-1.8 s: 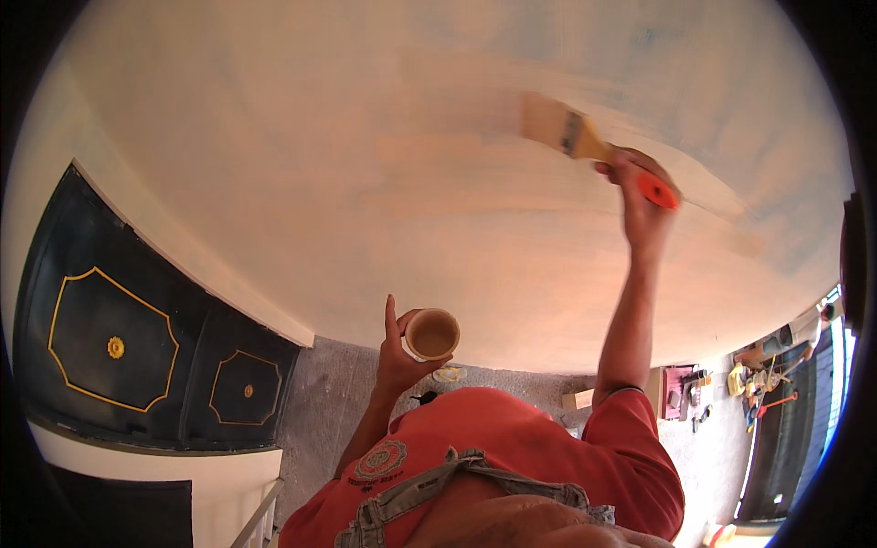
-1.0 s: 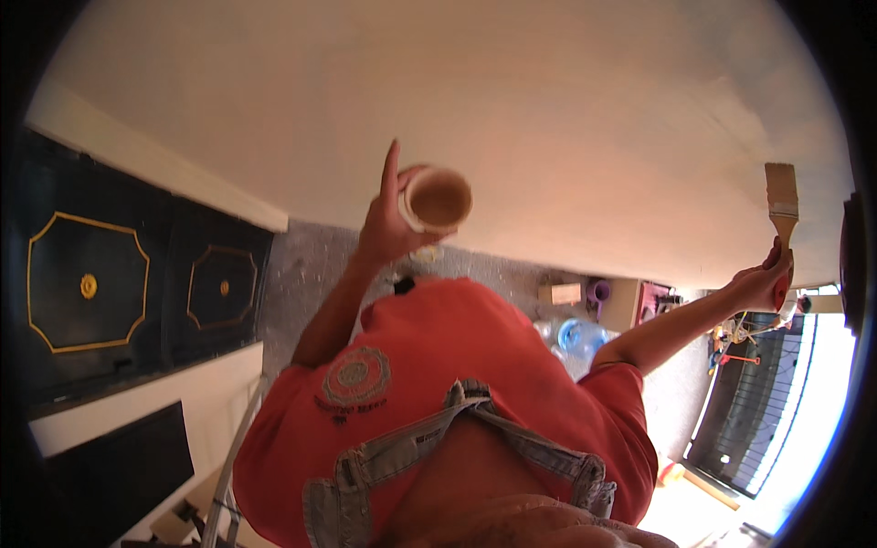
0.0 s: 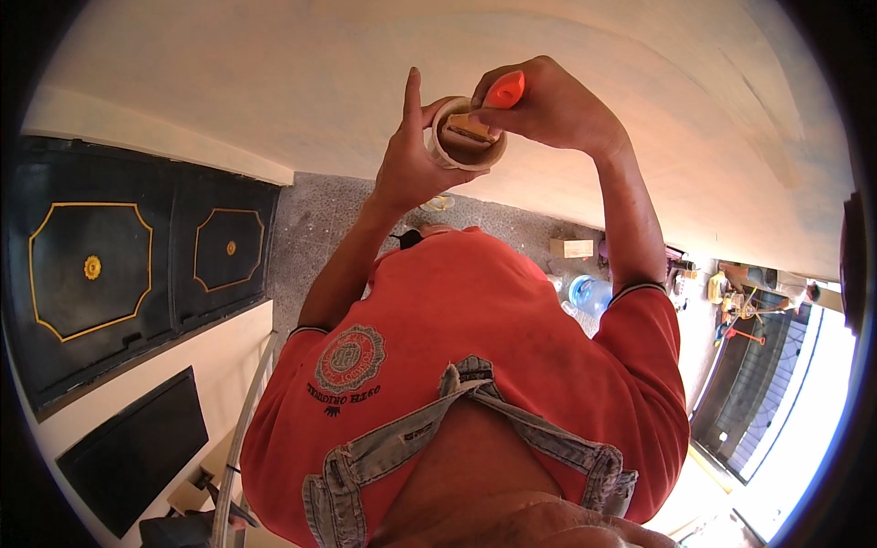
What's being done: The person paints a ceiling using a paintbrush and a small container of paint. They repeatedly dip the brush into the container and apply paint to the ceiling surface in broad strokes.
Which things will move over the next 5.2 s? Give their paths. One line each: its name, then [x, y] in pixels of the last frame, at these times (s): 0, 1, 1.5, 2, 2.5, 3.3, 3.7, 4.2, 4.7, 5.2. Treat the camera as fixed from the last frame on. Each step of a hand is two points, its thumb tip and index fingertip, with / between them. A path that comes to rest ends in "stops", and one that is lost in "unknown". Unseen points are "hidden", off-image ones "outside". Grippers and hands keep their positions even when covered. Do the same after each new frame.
wide paintbrush with orange-tipped wooden handle: [484, 114] [590, 27] hidden hidden hidden hidden hidden hidden hidden hidden
small beige paint cup: [467, 136] [482, 47] outside outside outside [402, 17] [465, 25] [485, 33] [470, 41] [484, 29]
left hand: [486, 170]/[414, 67] [515, 87]/outside unknown
right hand: [481, 115]/[485, 108] [633, 7]/[623, 11] unknown

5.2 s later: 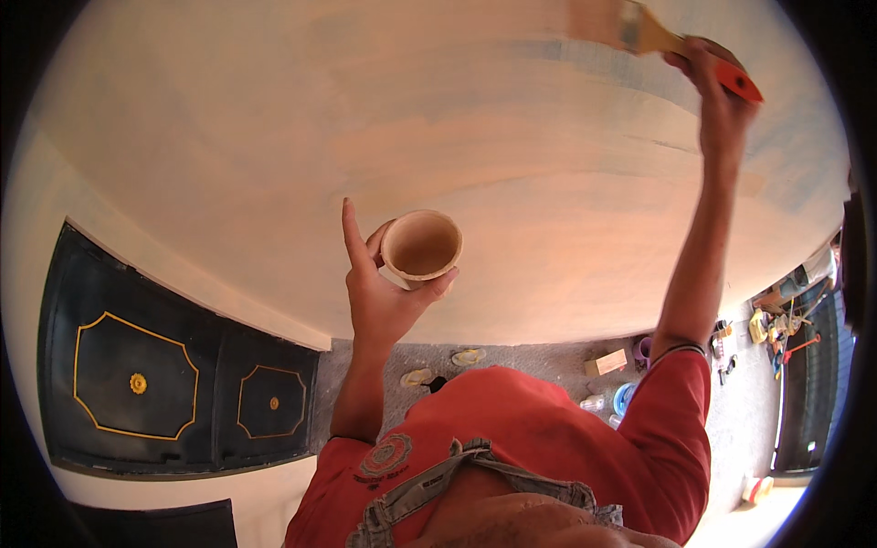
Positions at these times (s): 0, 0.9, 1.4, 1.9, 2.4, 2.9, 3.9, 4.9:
wide paintbrush with orange-tipped wooden handle: [663, 40] outside outside [727, 49] [646, 116] [482, 221] [456, 243] [524, 151]
small beige paint cup: [421, 248] [426, 255] [419, 255] [427, 255] [430, 254] [438, 260] [450, 263] [456, 196]
left hand: [451, 268]/[347, 201] [456, 275]/[353, 210] [453, 271]/[346, 214] [456, 277]/[362, 201] [456, 277]/[373, 198] [463, 286]/[389, 201] [467, 293]/[405, 203] [483, 217]/[399, 131]
right hand: [691, 44]/[686, 36] outside outside [751, 55]/[746, 51] [699, 114]/[686, 110] [491, 202]/[499, 201] [452, 236]/[460, 234] [557, 127]/[552, 132]

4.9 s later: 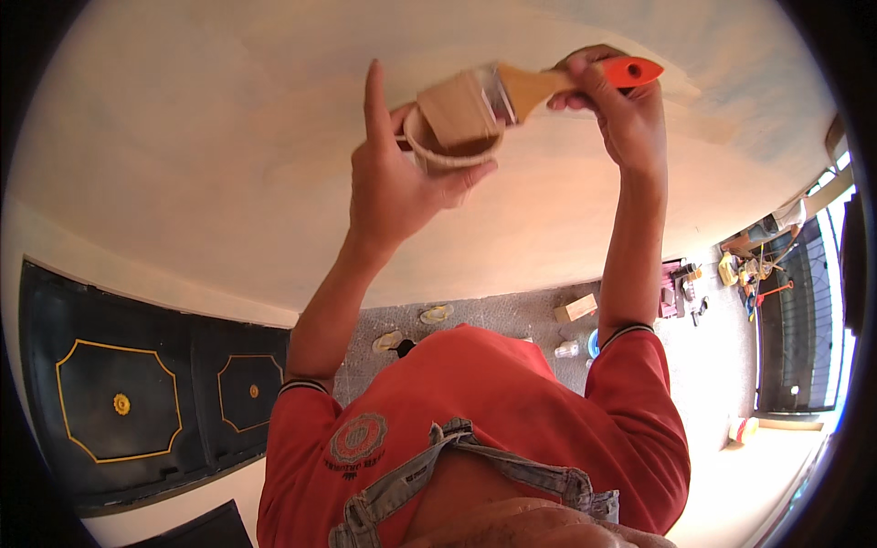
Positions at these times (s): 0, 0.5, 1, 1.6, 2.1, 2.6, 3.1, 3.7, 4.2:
wide paintbrush with orange-tipped wooden handle: [533, 89] [565, 10] [731, 72] [778, 130] [733, 95] [675, 94] [498, 129] [683, 151] [715, 165]
small beige paint cup: [454, 141] [462, 67] [466, 61] [466, 97] [444, 110] [393, 149] [370, 209] [395, 207] [398, 207]
left hand: [485, 165]/[381, 67] [513, 63]/[391, 1] [516, 60]/outside [499, 105]/[415, 37] [471, 118]/[389, 56] [428, 160]/[342, 104] [399, 223]/[318, 175] [419, 227]/[348, 165] [422, 234]/[353, 166]
right hand: [573, 64]/[563, 70] [623, 4]/[612, 4] [751, 92]/[749, 88] [788, 140]/[785, 138] [719, 70]/[725, 64] [649, 48]/[655, 40] [514, 144]/[509, 149] [698, 167]/[694, 161] [724, 185]/[721, 181]

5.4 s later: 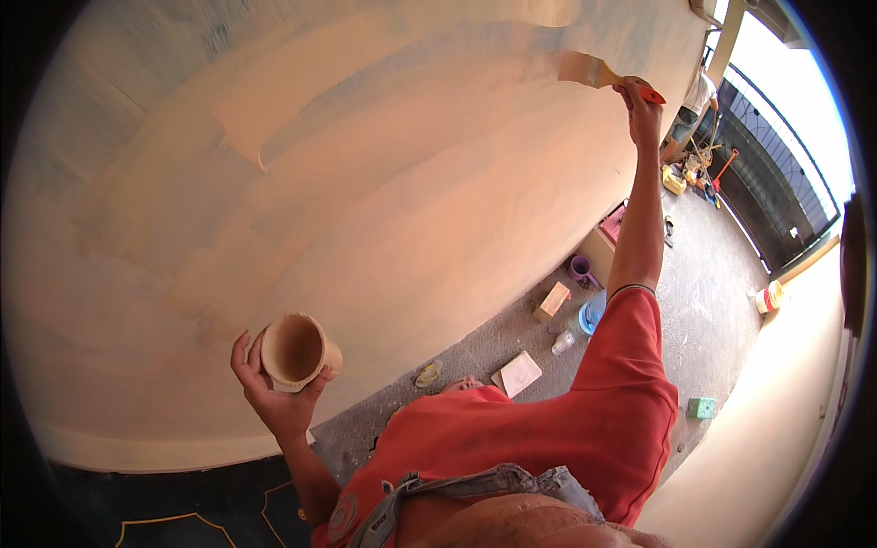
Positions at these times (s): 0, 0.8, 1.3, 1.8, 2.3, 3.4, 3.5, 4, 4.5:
wide paintbrush with orange-tipped wooden handle: [610, 78] [310, 168] [487, 61] [616, 51] [660, 58] [366, 141] [312, 172] [492, 55] [617, 40]
left hand: [327, 366]/[243, 333] [343, 358]/[256, 327] [334, 365]/[248, 340] [337, 370]/[253, 335] [330, 372]/[255, 333] [344, 370]/[259, 335] [341, 370]/[255, 337] [331, 378]/[245, 351] [338, 375]/[256, 337]
right hand: [630, 81]/[624, 77] [338, 159]/[335, 151] [519, 60]/[514, 57] [635, 55]/[631, 52] [658, 58]/[660, 56] [418, 156]/[411, 152] [349, 176]/[346, 170] [528, 65]/[522, 58] [637, 48]/[635, 43]

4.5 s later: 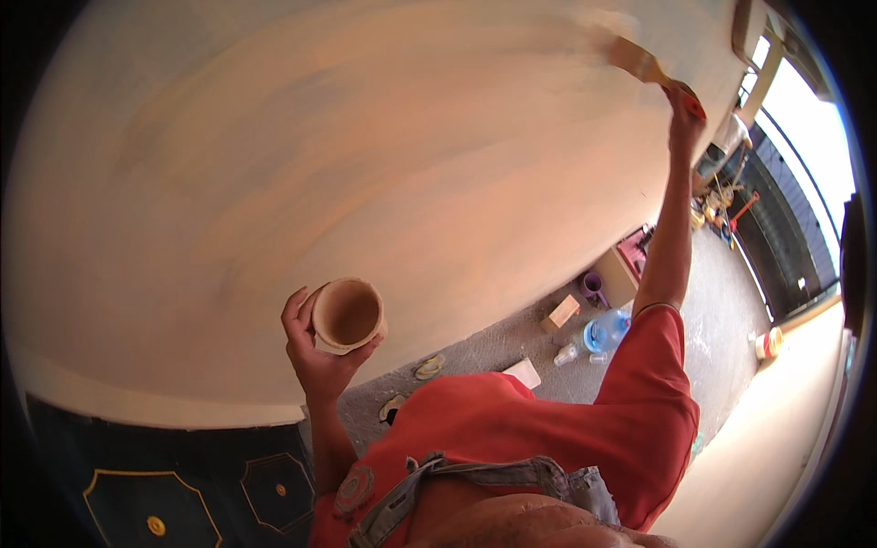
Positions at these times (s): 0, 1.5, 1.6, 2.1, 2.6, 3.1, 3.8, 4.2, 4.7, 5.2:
wide paintbrush with orange-tipped wooden handle: [658, 77] [661, 47] [661, 54] [225, 155] [331, 76] [554, 34] [686, 57] [714, 64] [566, 52] [152, 131]
small beige paint cup: [348, 315] [363, 308] [363, 310] [345, 328] [344, 327] [348, 324] [350, 329] [351, 329] [384, 325] [357, 338]
left hand: [380, 334]/[306, 288] [397, 329]/[320, 285] [398, 329]/[322, 286] [380, 340]/[302, 308] [380, 340]/[303, 309] [381, 341]/[311, 300] [378, 352]/[310, 304] [381, 353]/[309, 302] [417, 348]/[350, 299] [395, 353]/[316, 325]
right hand: [674, 87]/[672, 81] [678, 59]/[676, 58] [677, 69]/[677, 65] [240, 148]/[243, 143] [357, 70]/[356, 67] [587, 39]/[579, 38] [703, 69]/[699, 63] [724, 68]/[725, 69] [621, 74]/[607, 63] [149, 123]/[159, 112]

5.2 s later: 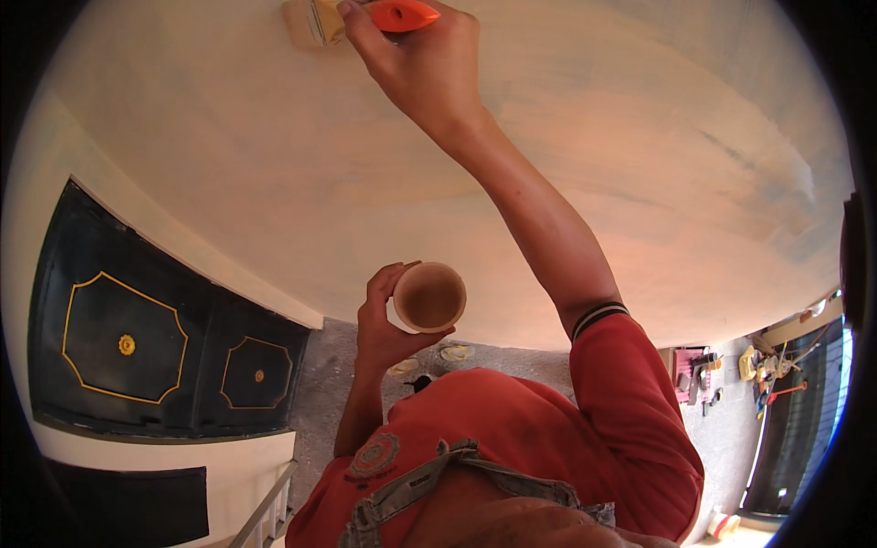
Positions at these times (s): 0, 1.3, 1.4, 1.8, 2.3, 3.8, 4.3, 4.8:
wide paintbrush with orange-tipped wooden handle: [348, 18] hidden hidden hidden [842, 233] [354, 136] [598, 153] [763, 207]
small beige paint cup: [429, 297] [419, 301] [423, 301] [426, 299] [427, 300] [396, 305] [403, 298] [427, 305]
left hand: [452, 329]/[400, 266] [426, 331]/[393, 256] [432, 332]/[399, 259] [439, 332]/[408, 260] [438, 333]/[408, 262] [421, 332]/[369, 277] [425, 328]/[379, 267] [439, 336]/[409, 267]

